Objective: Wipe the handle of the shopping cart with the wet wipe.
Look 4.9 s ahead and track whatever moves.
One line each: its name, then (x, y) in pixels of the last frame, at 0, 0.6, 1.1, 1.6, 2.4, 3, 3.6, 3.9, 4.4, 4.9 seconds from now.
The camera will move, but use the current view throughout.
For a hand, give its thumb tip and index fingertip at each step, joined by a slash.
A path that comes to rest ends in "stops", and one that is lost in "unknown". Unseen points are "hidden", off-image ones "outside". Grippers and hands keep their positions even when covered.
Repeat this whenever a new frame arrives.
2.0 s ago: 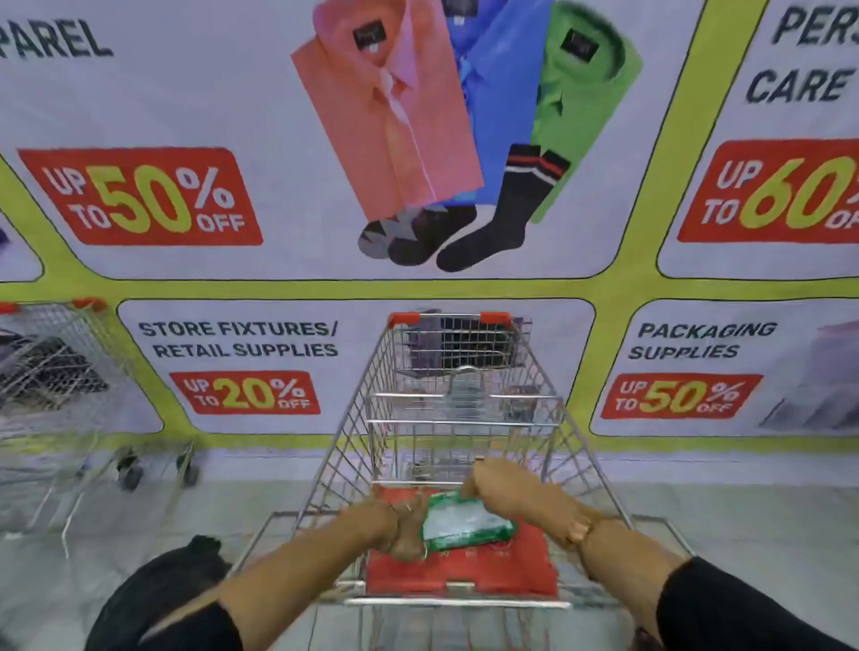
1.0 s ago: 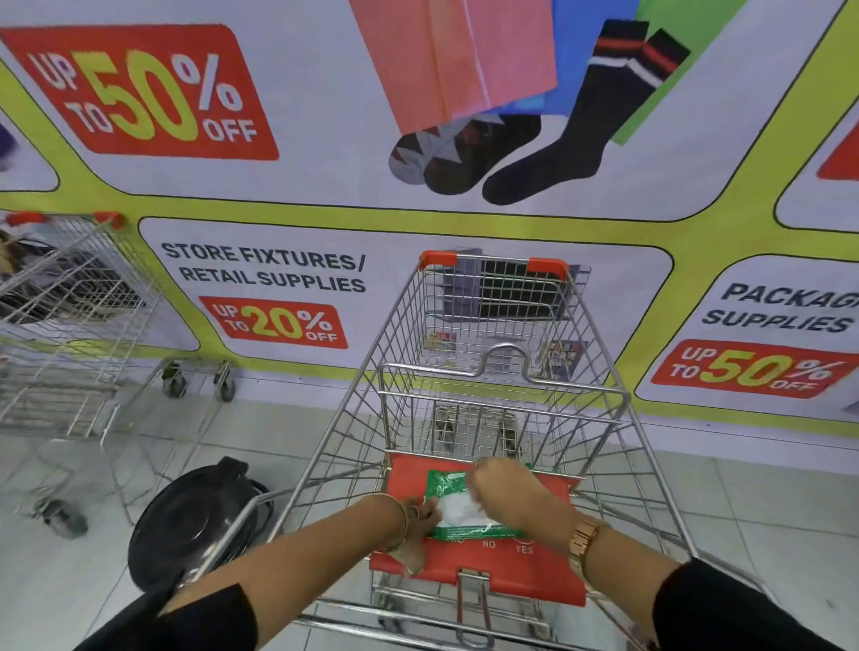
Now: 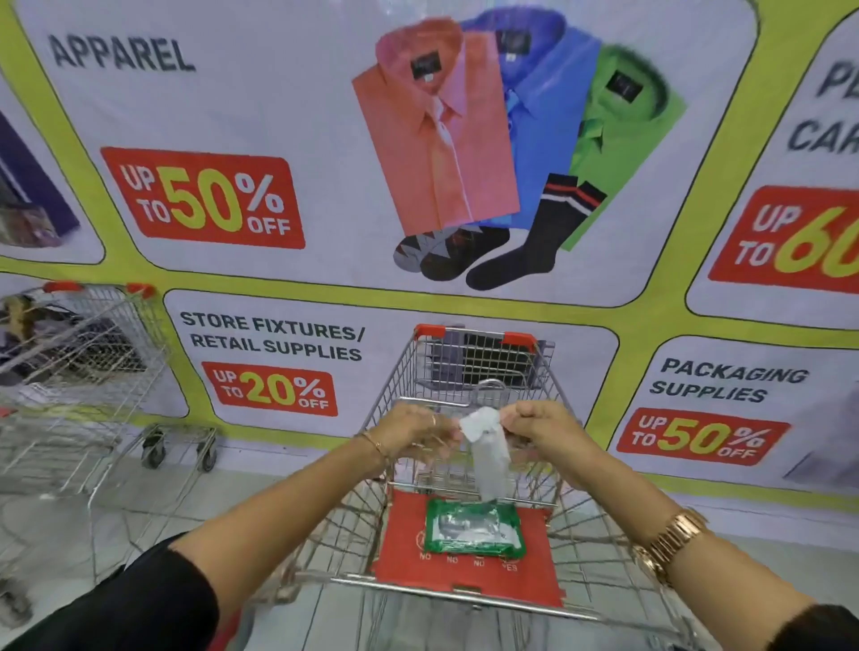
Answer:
white wet wipe: (486, 443) (460, 438) (477, 438) (494, 448) (464, 484) (454, 554) outside outside outside outside
white wet wipe: hidden (446, 484) (453, 559) (453, 559) (453, 559) (453, 559) hidden hidden hidden hidden
left hand: (459, 427)/(461, 439) (425, 452)/(440, 454) (458, 476)/(463, 457) (487, 455)/(491, 457) (420, 491)/(438, 502) (356, 517)/(360, 509) outside outside (250, 579)/(245, 528) (261, 570)/(263, 538)
right hand: (499, 418)/(489, 423) (479, 427)/(466, 434) (492, 428)/(481, 433) (510, 439)/(504, 444) (492, 466)/(481, 469) (542, 522)/(534, 521) outside outside outside/(467, 649) outside

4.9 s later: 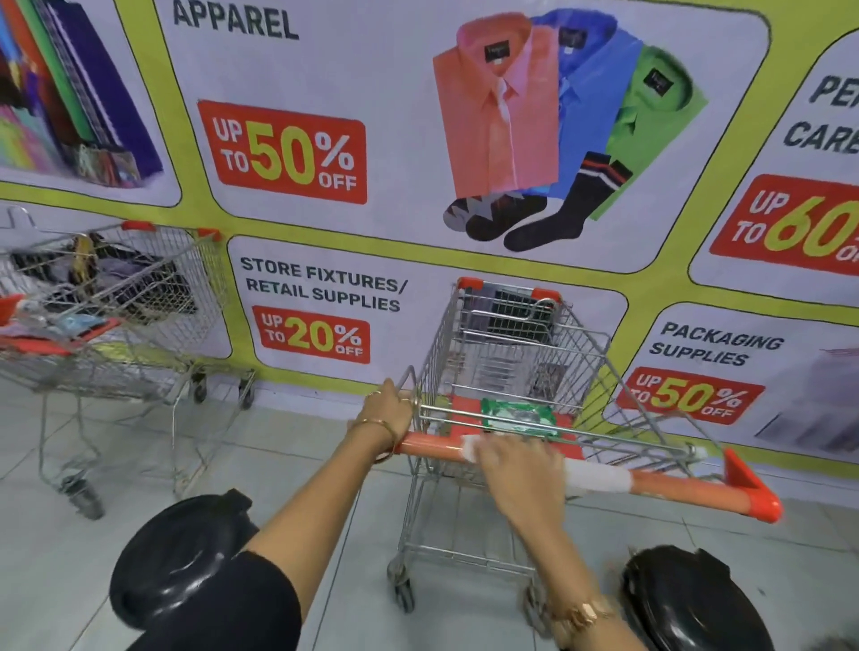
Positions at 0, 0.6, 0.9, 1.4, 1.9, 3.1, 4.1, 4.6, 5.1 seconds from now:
white wet wipe: (557, 470) (595, 482) (540, 475) (572, 481) (598, 484) (594, 494) (638, 504) (602, 501) (619, 496)
left hand: (403, 396)/(393, 385) (409, 399)/(387, 374) (409, 401)/(384, 373) (408, 401)/(382, 373) (410, 401)/(386, 374) (419, 402)/(391, 374) stops
right hand: (488, 441)/(484, 442) (531, 449)/(518, 459) (465, 440)/(461, 446) (496, 465)/(495, 451) (521, 456)/(517, 454) (506, 452)/(511, 419) (560, 463)/(572, 420) (508, 457)/(531, 419) (541, 458)/(559, 417)

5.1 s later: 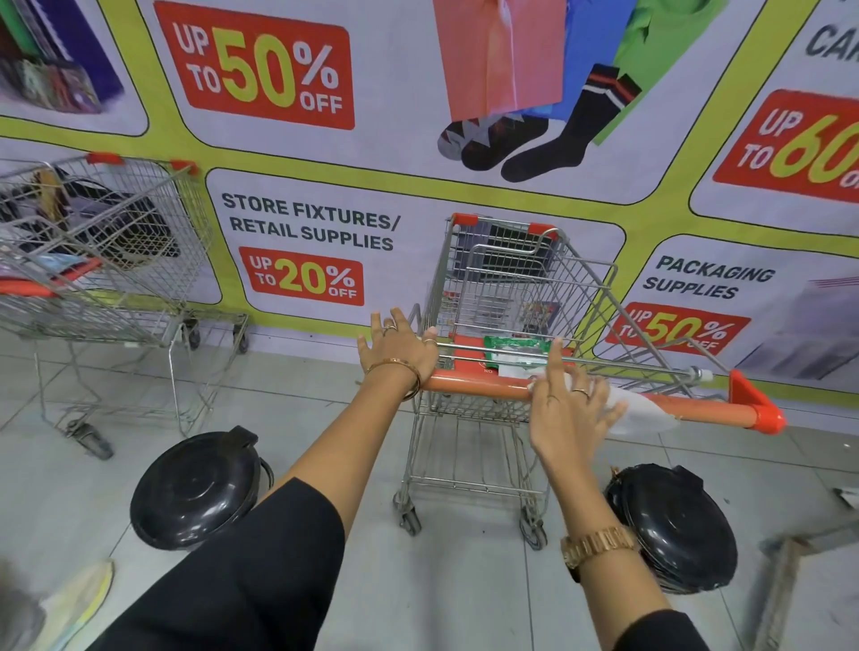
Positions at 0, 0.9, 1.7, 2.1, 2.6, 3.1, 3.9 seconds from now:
white wet wipe: (617, 407) (569, 406) (610, 416) (713, 438) (650, 427) (669, 428) (710, 435)
right hand: (543, 376)/(561, 337) (482, 388)/(493, 366) (532, 387)/(521, 381) (642, 397)/(638, 400) (568, 392)/(570, 364) (582, 389)/(573, 400) (623, 395)/(620, 393)

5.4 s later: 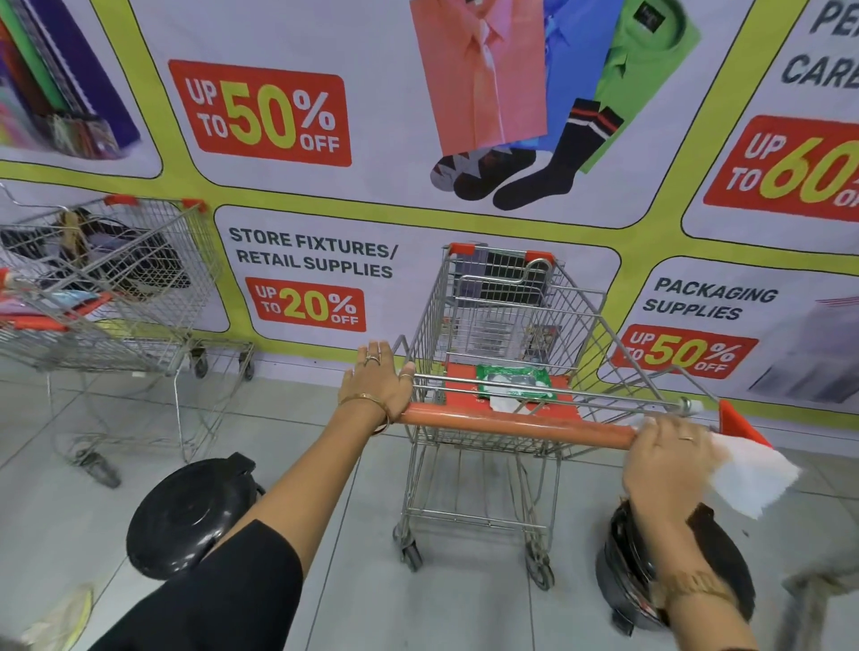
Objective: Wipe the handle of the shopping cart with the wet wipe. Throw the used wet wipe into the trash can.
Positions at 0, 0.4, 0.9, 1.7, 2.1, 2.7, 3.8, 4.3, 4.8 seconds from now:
white wet wipe: (735, 470) (545, 429) (662, 445) (530, 336) (843, 394) outside (789, 508) (752, 506) (790, 519)
left hand: (408, 362)/(381, 338) (403, 362)/(378, 337) (407, 361)/(384, 336) (472, 306)/(492, 367) (717, 418)/(714, 430) outside (762, 494)/(739, 494) (727, 484)/(704, 487) (773, 465)/(770, 468)
right hand: (657, 425)/(653, 432) (461, 410)/(460, 401) (581, 416)/(580, 421) (627, 262)/(584, 272) outside outside (847, 522)/(854, 523) (802, 532)/(792, 534) outside

